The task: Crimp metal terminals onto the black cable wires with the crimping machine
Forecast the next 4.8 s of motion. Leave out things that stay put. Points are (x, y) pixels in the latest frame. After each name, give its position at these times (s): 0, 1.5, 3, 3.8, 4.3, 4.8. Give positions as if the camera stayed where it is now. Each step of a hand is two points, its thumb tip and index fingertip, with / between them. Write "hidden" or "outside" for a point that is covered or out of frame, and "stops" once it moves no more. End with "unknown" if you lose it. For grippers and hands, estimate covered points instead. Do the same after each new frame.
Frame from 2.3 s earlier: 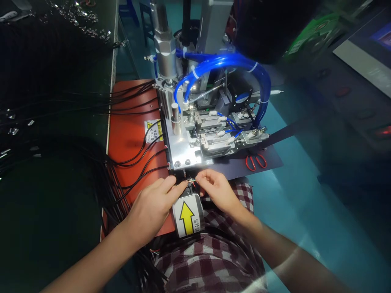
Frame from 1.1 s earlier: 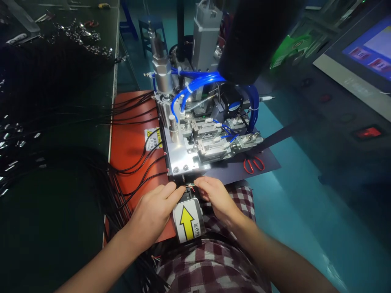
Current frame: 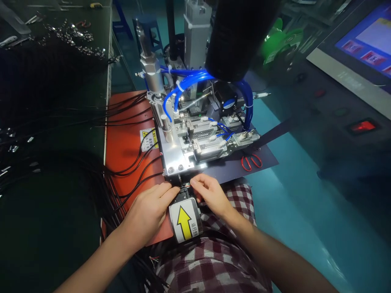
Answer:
black cable with stripped wire ends: (183, 186) (189, 186) (134, 208) stops
left hand: (169, 195)/(180, 190) (175, 202)/(186, 187) (152, 222)/(158, 197) (148, 219)/(158, 195) (137, 199)/(154, 178) (135, 235)/(152, 232)
right hand: (191, 180)/(194, 188) (189, 179)/(193, 186) (200, 180)/(198, 189) (203, 180)/(202, 188) (208, 184)/(208, 193) (222, 188)/(221, 197)

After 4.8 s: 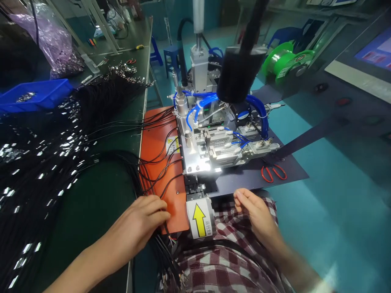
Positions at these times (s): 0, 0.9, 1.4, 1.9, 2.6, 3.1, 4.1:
black cable with stripped wire ends: hidden hidden hidden (155, 248) (177, 213) (186, 216) (198, 199)
left hand: (161, 216)/(173, 218) (145, 266)/(160, 268) (142, 273)/(158, 251) (113, 267)/(142, 247) (144, 245)/(169, 217) (149, 254)/(169, 238) (199, 200)/(202, 207)
right hand: (236, 191)/(236, 200) (225, 200)/(228, 215) (181, 243)/(173, 251) (157, 259)/(152, 252) (192, 219)/(189, 224) (203, 223)/(195, 219) (208, 195)/(209, 198)

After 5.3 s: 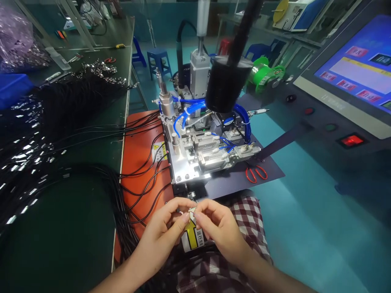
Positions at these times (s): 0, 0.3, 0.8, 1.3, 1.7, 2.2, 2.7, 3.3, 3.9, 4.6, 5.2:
black cable with stripped wire ends: (187, 212) (188, 211) (186, 209) (187, 209) (185, 209) (185, 210) (185, 217) (187, 212) (186, 211) (188, 212) (190, 195)
left hand: (193, 214)/(194, 210) (191, 205)/(187, 212) (188, 207)/(190, 210) (187, 206)/(188, 209) (186, 206)/(187, 210) (186, 209)/(187, 210) (189, 221)/(188, 213) (190, 211)/(187, 219) (189, 209)/(188, 216) (192, 211)/(191, 212) (181, 202)/(191, 196)
right hand: (193, 214)/(197, 223) (192, 214)/(193, 224) (197, 213)/(197, 213) (195, 213)/(194, 216) (191, 215)/(190, 216) (188, 210)/(193, 218) (191, 218)/(192, 223) (194, 214)/(195, 217) (194, 211)/(192, 210) (192, 208)/(197, 215) (198, 192)/(201, 197)

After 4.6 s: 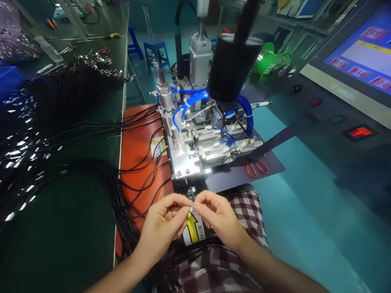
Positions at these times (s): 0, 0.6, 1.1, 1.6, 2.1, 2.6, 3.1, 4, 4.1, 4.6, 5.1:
black cable with stripped wire ends: (189, 207) (191, 190) stops
left hand: (193, 206)/(191, 208) (181, 197)/(191, 191) (180, 198)/(192, 189) (179, 198)/(191, 189) (178, 200)/(192, 190) stops
right hand: (193, 203)/(197, 210) (198, 186)/(202, 192) (198, 187)/(200, 193) (197, 186)/(199, 192) (197, 187)/(200, 192) (199, 187)/(201, 193) (198, 188)/(201, 193) (199, 187)/(200, 192) (199, 187)/(200, 192) (202, 186)/(204, 193) (198, 185)/(198, 189)

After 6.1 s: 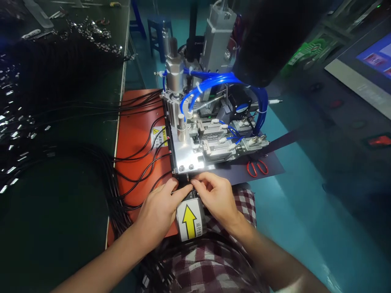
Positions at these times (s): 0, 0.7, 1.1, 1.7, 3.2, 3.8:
right hand: (194, 181)/(194, 185) (200, 181)/(202, 189) (201, 186)/(202, 193) (198, 184)/(201, 189) (198, 178)/(198, 188) (196, 179)/(199, 187)

